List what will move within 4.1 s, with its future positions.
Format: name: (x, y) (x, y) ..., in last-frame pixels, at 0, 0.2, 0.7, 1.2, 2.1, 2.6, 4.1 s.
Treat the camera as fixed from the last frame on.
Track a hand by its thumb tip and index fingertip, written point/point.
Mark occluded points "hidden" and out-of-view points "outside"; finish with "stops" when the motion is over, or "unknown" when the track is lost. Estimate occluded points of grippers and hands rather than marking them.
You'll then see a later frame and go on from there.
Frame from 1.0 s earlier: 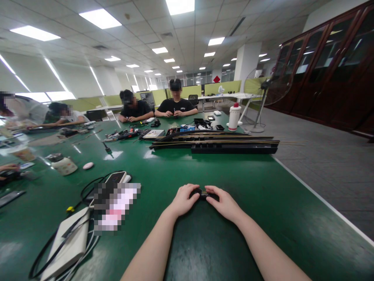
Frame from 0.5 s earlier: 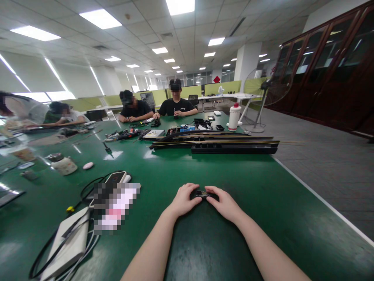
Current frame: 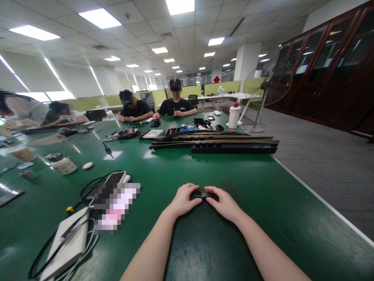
right hand: (208, 198)/(204, 189) (207, 200)/(203, 190) (205, 202)/(202, 197) (205, 201)/(202, 196) (209, 188)/(209, 183) (214, 183)/(214, 178) (210, 187)/(210, 181)

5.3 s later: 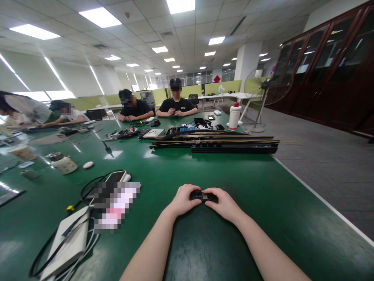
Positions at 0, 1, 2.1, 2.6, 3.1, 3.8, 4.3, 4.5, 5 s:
small mouse scroll wheel: hidden hidden hidden hidden hidden hidden hidden (206, 189) (212, 181)

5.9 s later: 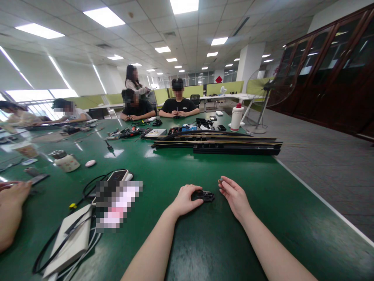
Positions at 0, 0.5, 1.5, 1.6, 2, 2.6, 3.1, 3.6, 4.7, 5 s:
right hand: (222, 182)/(222, 178) (218, 183)/(218, 180) (210, 200)/(205, 196) (210, 200)/(205, 196) (212, 202)/(206, 191) (212, 202)/(206, 191) (211, 201)/(206, 192) (211, 201)/(207, 192) (210, 202)/(207, 197) (210, 197)/(208, 192)

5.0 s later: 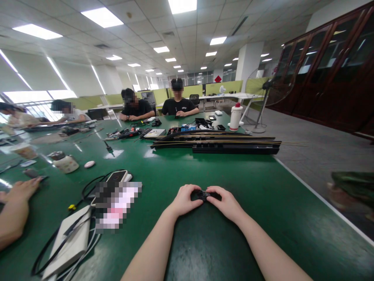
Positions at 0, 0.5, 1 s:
right hand: (208, 197)/(206, 192) (211, 189)/(210, 184) (217, 183)/(216, 178)

